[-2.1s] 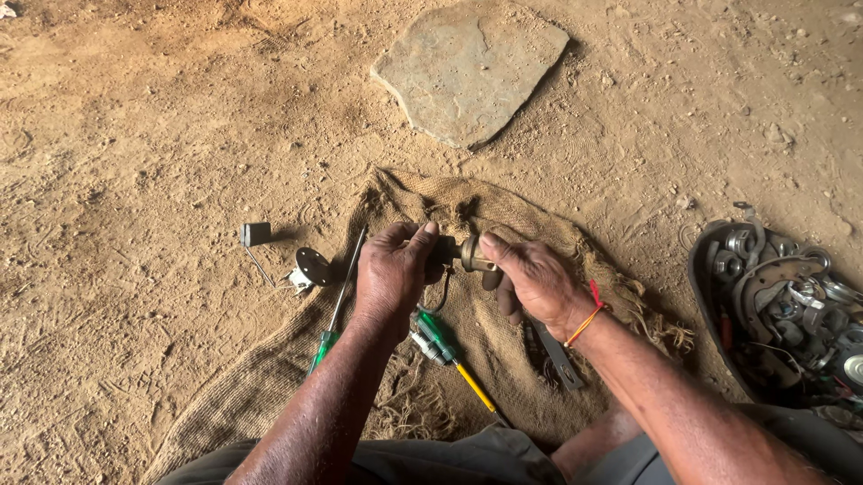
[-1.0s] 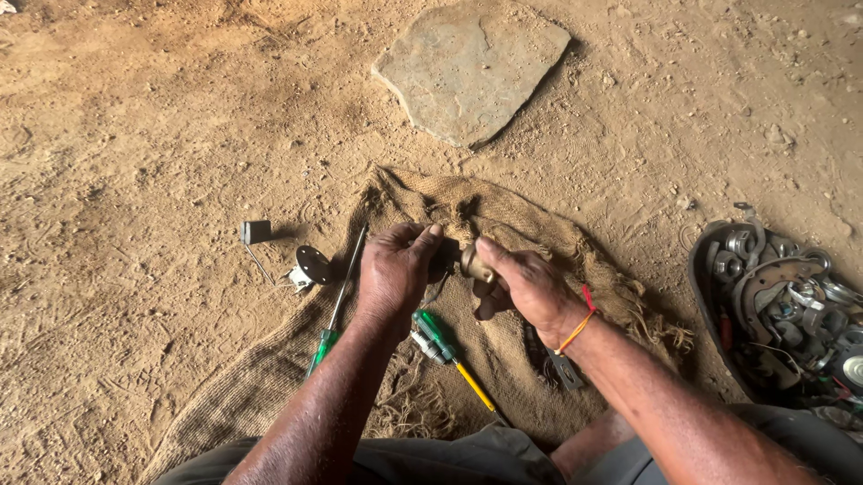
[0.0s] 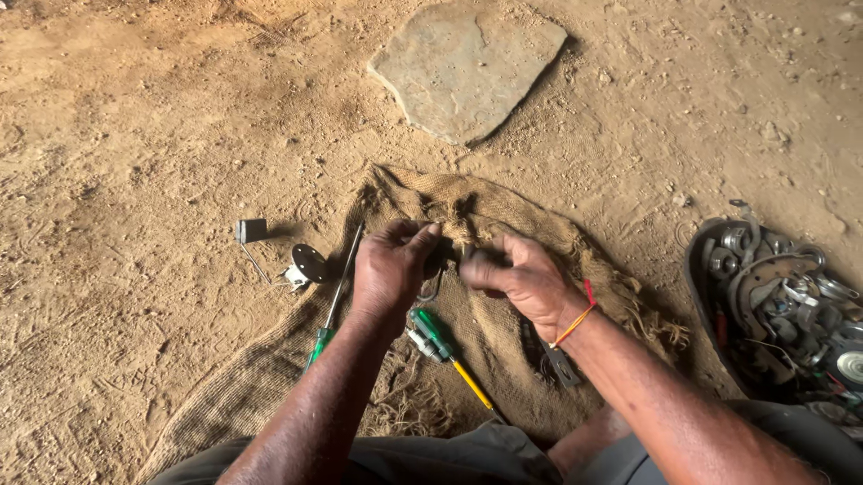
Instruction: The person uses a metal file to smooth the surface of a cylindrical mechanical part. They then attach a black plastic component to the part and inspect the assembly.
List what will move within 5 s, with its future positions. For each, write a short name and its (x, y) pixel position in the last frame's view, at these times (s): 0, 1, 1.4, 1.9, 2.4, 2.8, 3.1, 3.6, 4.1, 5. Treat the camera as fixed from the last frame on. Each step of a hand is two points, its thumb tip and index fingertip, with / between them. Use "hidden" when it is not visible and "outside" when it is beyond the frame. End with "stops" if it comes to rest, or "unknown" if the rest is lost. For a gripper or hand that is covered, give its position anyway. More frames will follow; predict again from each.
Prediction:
metal cylindrical part with brass stem: (475, 257) (475, 261) (477, 260) (468, 277) (465, 266) (515, 220) (504, 233) (486, 250) (504, 235) (490, 217)
black plastic coil with wire: (438, 252) (439, 255) (441, 254) (443, 241) (387, 219) (440, 241) (439, 239) (454, 238) (492, 203) (481, 181)
left hand: (434, 233)/(441, 237) (437, 234)/(441, 238) (436, 232)/(438, 239) (453, 241)/(449, 216) (391, 213)/(390, 193) (452, 254)/(448, 232) (455, 252)/(446, 224) (436, 251)/(411, 201) (428, 372)/(433, 348) (443, 406)/(441, 383)
right hand: (468, 272)/(469, 257) (480, 245)/(469, 260) (479, 243)/(475, 264) (455, 297)/(454, 256) (460, 291)/(451, 269) (523, 222)/(517, 213) (514, 230)/(505, 222) (500, 238)/(484, 241) (513, 221)/(490, 238) (520, 203)/(486, 212)

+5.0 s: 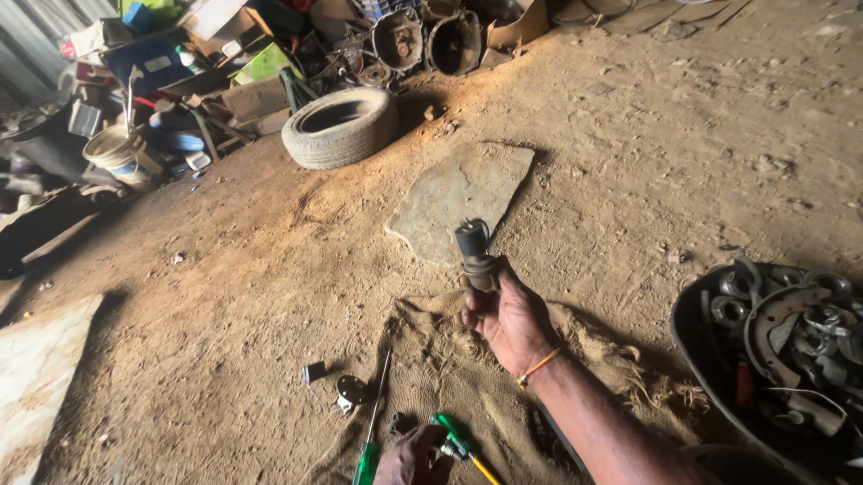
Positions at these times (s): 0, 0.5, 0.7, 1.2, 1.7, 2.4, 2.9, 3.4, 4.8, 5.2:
metal cylindrical part with brass stem: (480, 273) (480, 278) (465, 291) (475, 293) (455, 288) (425, 275) (529, 365) (467, 297) (458, 289) (462, 286)
black plastic coil with wire: (471, 241) (466, 245) (449, 263) (488, 268) (462, 264) (442, 251) (567, 363) (485, 275) (498, 288) (501, 286)
left hand: (448, 452)/(446, 429) (482, 331)/(450, 294) (489, 299)/(471, 270) (502, 306)/(472, 271) (486, 295)/(450, 271) (436, 288)/(415, 269) (542, 398)/(538, 354) (492, 320)/(475, 291) (432, 266)/(425, 258) (433, 270)/(424, 268)
right hand: (507, 261)/(476, 269) (492, 256)/(476, 279) (491, 289)/(457, 291) (510, 285)/(497, 237) (530, 263)/(526, 222) (490, 283)/(484, 262) (539, 263)/(544, 267) (498, 280)/(503, 290) (503, 271)/(486, 277) (507, 267)/(492, 279)

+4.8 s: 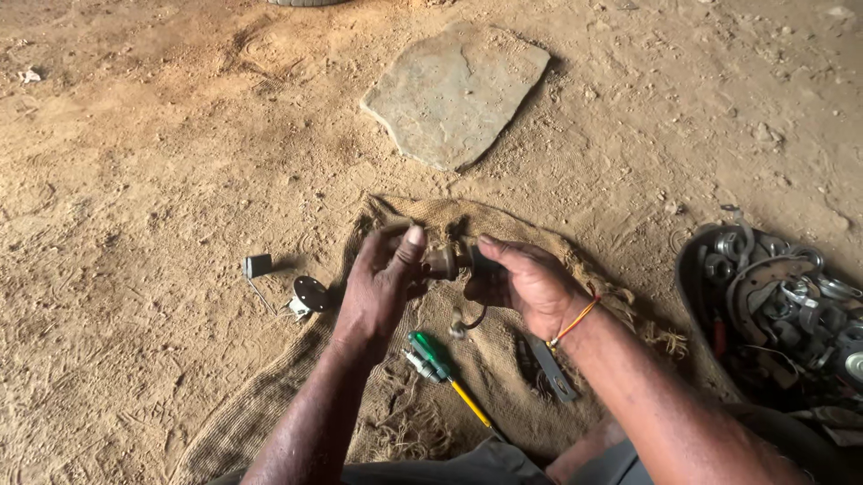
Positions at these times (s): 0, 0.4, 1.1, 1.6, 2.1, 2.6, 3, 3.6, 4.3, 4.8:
metal cylindrical part with brass stem: (442, 263) (447, 261) (451, 258) (451, 266) (435, 270) (441, 265) (446, 264) (441, 280) (435, 285) (444, 282)
black plastic coil with wire: (483, 261) (486, 259) (492, 257) (489, 257) (546, 211) (495, 253) (497, 252) (467, 254) (457, 256) (460, 267)
left hand: (414, 239)/(409, 233) (416, 245)/(409, 244) (418, 250)/(417, 248) (452, 277)/(446, 261) (426, 261)/(437, 258) (437, 266)/(434, 240) (455, 266)/(439, 238) (433, 261)/(442, 246) (419, 257)/(444, 251) (415, 245)/(467, 256)
right hand: (487, 244)/(471, 251) (491, 240)/(477, 252) (496, 236)/(472, 246) (489, 242)/(476, 258) (541, 198)/(534, 207) (492, 250)/(483, 248) (502, 238)/(489, 241) (467, 273)/(463, 258) (475, 276)/(460, 241) (468, 285)/(469, 258)

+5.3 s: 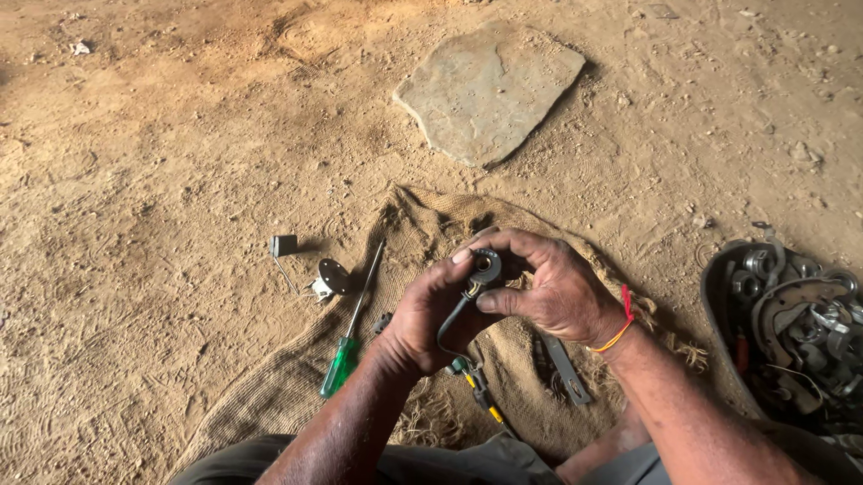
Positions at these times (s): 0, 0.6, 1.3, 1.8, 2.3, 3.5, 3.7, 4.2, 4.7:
metal cylindrical part with brass stem: hidden hidden hidden (505, 258) (506, 259) (531, 243) (527, 244) (524, 245) (508, 253)
black plastic coil with wire: (484, 267) (483, 270) (506, 251) (507, 257) (506, 258) (420, 224) (444, 227) (454, 230) (456, 236)
left hand: (463, 256)/(503, 234) (461, 264)/(492, 225) (523, 290)/(495, 213) (525, 286)/(501, 235) (526, 287)/(503, 234) (384, 218)/(441, 219) (408, 224)/(475, 226) (418, 227)/(486, 235) (453, 231)/(457, 234)
right hand: (480, 306)/(470, 256) (470, 311)/(465, 252) (498, 278)/(500, 226) (504, 271)/(522, 213) (506, 275)/(517, 212) (518, 243)/(544, 197) (519, 245)/(541, 200) (515, 249)/(538, 203) (500, 273)/(524, 215)

